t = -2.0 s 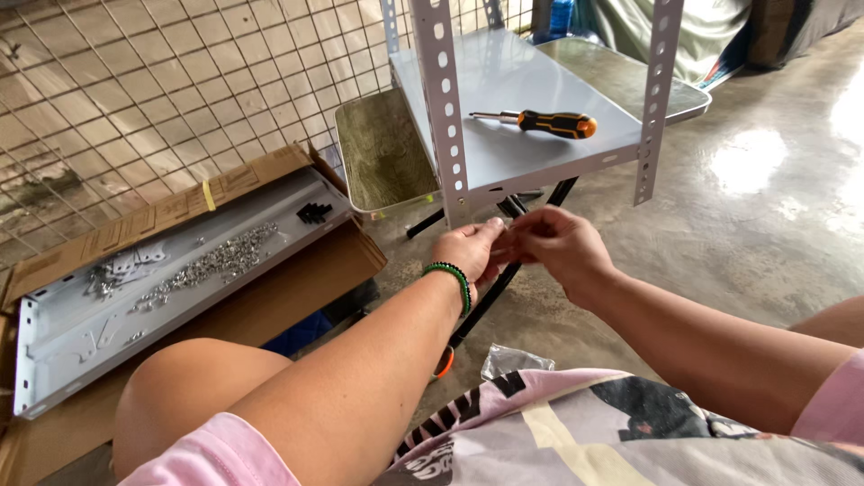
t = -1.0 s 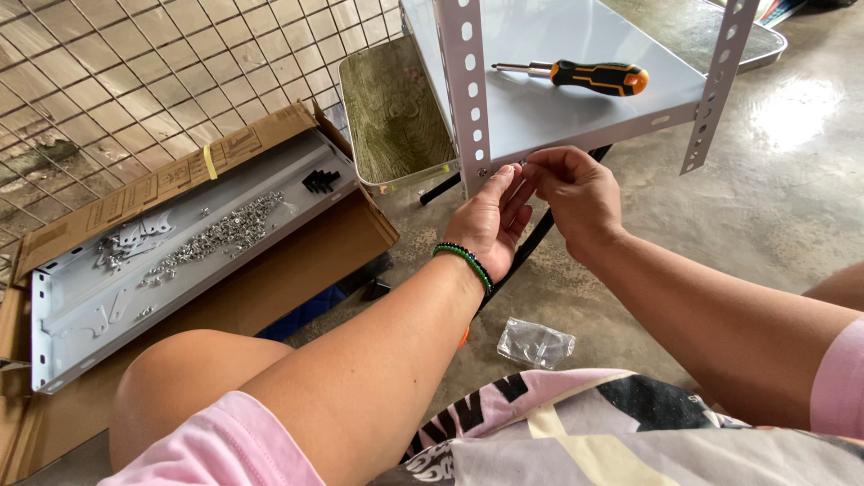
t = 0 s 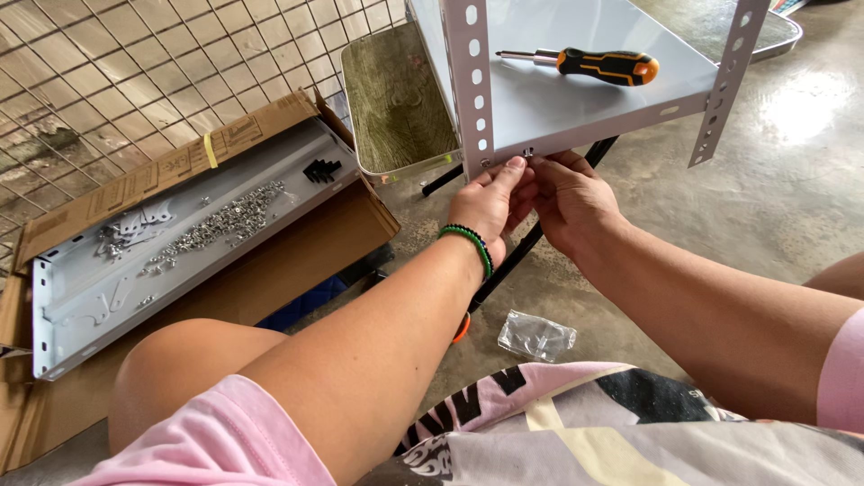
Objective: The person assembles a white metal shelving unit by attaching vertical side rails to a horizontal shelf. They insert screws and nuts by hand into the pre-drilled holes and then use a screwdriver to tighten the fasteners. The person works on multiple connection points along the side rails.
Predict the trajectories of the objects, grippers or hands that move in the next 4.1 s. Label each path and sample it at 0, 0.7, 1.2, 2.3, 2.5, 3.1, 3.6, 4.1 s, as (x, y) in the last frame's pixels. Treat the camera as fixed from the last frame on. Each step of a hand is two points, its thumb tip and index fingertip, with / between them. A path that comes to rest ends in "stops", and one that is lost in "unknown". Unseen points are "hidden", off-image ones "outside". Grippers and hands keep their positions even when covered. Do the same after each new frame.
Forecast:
left hand: (520, 161)/(524, 166) (514, 159)/(516, 164) (514, 157)/(520, 173) (526, 155)/(529, 175) (529, 146)/(535, 161) (540, 139)/(501, 193) (539, 148)/(502, 223) (542, 160)/(433, 181)
right hand: (541, 156)/(545, 148) (538, 152)/(540, 150) (530, 150)/(533, 154) (550, 164)/(556, 159) (566, 172)/(559, 172) (544, 145)/(535, 141) (548, 146)/(535, 144) (541, 133)/(520, 131)

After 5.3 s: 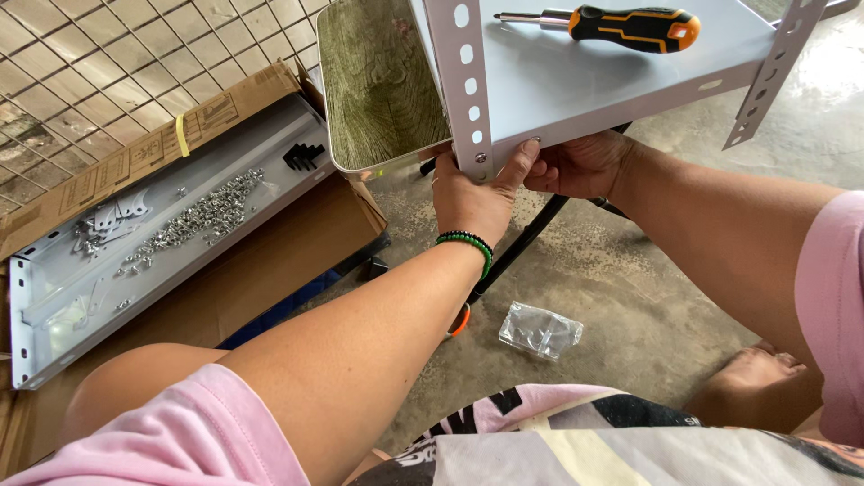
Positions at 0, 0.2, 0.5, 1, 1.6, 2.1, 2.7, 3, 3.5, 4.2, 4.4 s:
left hand: (533, 146)/(483, 145) (534, 148)/(486, 145) (535, 147)/(481, 143) (536, 147)/(475, 146) (538, 147)/(477, 152) (542, 145)/(479, 146) (543, 149)/(488, 157) (543, 148)/(476, 155) (547, 146)/(480, 154) (361, 206)/(363, 200) (269, 211)/(273, 206)
right hand: (536, 123)/(524, 134) (542, 120)/(526, 127) (543, 118)/(529, 129) (547, 118)/(539, 134) (550, 120)/(532, 135) (555, 124)/(530, 131) (545, 122)/(537, 142) (545, 119)/(542, 132) (546, 113)/(541, 124) (422, 253)/(422, 261) (347, 236)/(348, 241)

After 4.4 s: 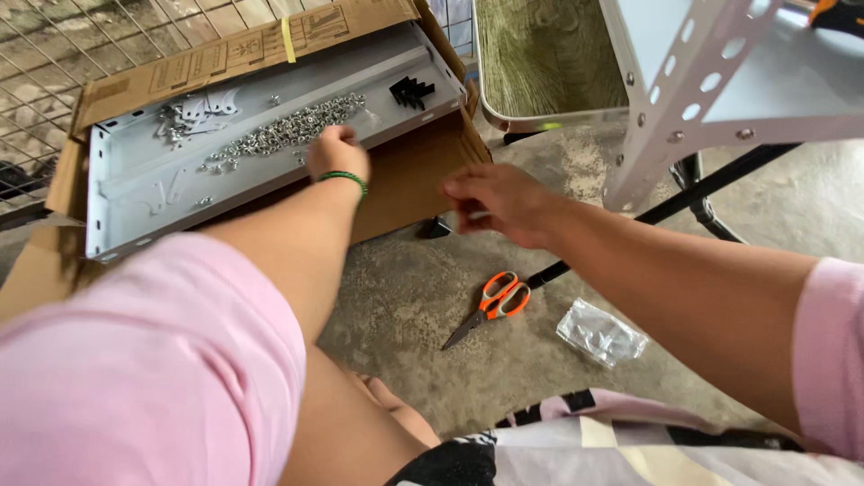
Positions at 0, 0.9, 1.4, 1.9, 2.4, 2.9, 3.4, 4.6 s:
small silver screw: hidden hidden hidden hidden hidden (585, 202) hidden (605, 197)
left hand: (349, 140)/(353, 135) (331, 138)/(330, 131) (326, 146)/(326, 139) (419, 124)/(416, 129) (553, 193)/(548, 196) (576, 185)/(577, 183) (595, 189)/(597, 174) (605, 200)/(595, 197)
right hand: (448, 187)/(446, 193) (430, 182)/(426, 186) (455, 182)/(451, 187) (466, 184)/(463, 164) (566, 197)/(560, 192) (650, 193)/(627, 194) (639, 167)/(636, 161) (628, 216)/(619, 200)

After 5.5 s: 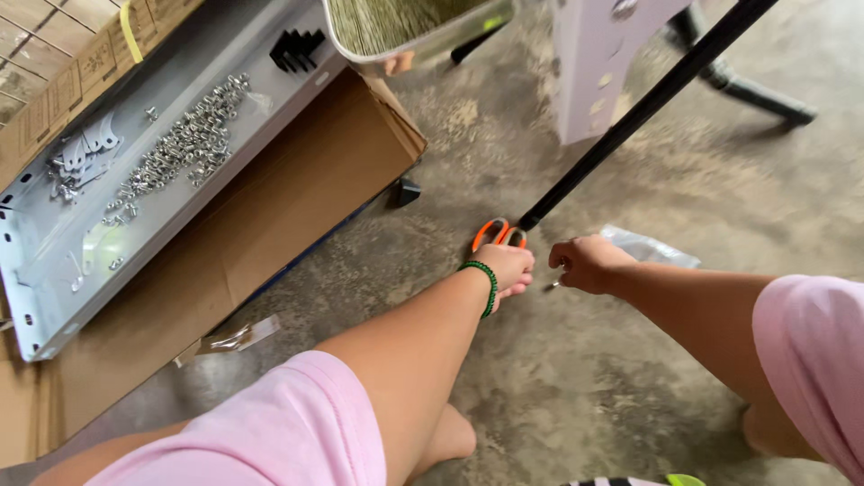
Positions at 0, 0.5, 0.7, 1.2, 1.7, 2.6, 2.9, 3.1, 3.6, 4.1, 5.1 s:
small silver screw: (555, 283) (548, 256) (544, 242) (575, 194) (586, 96) hidden hidden hidden hidden hidden hidden
left hand: (531, 264)/(533, 265) (534, 269)/(538, 265) (549, 248)/(553, 250) (566, 193)/(558, 185) (581, 96)/(551, 90) (573, 80)/(518, 45) (585, 82)/(530, 53) (589, 87)/(532, 56) (590, 87)/(536, 61) (604, 83)/(557, 61) (604, 84)/(555, 67)
right hand: (565, 284)/(556, 264) (556, 277)/(553, 271) (559, 253)/(557, 247) (582, 203)/(571, 189) (642, 59)/(625, 55) (617, 54)/(600, 41) (610, 33)/(597, 28) (602, 52)/(585, 32) (606, 61)/(578, 40) (595, 54)/(571, 59) (612, 54)/(593, 56)

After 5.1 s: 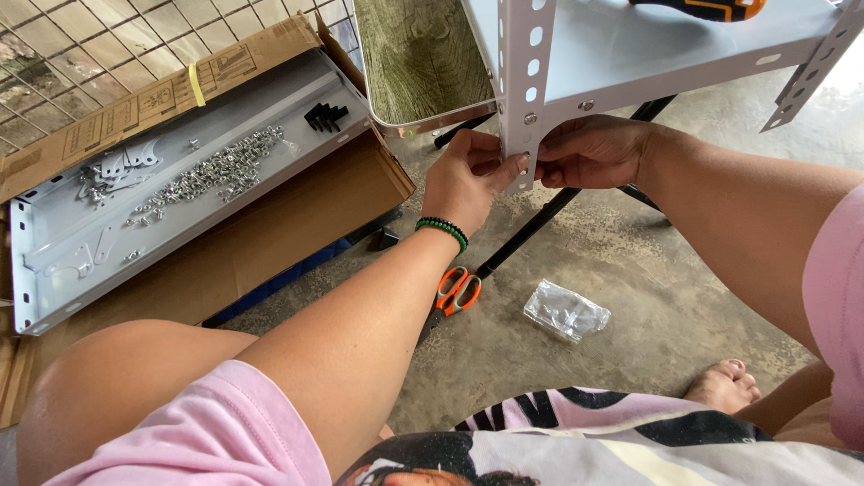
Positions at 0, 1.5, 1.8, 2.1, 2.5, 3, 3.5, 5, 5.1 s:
left hand: (525, 163)/(497, 151) (523, 157)/(499, 150) (523, 159)/(498, 150) (522, 159)/(497, 151) (521, 160)/(496, 151) (523, 158)/(500, 150) (526, 156)/(500, 147) (536, 159)/(506, 122) (534, 157)/(508, 127)

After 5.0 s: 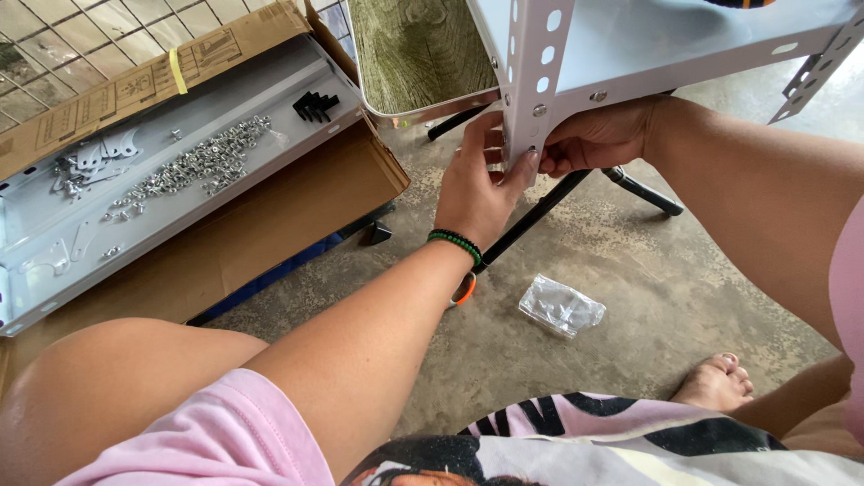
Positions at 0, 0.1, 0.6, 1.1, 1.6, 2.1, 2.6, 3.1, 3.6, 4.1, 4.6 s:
right hand: (532, 137)/(526, 143) (534, 136)/(527, 140) (540, 137)/(531, 136) (540, 133)/(527, 125) (536, 136)/(532, 137) (532, 135)/(529, 138) (526, 130)/(524, 142) (528, 133)/(523, 140) (533, 135)/(531, 141) (539, 132)/(531, 136) (532, 133)/(532, 144)

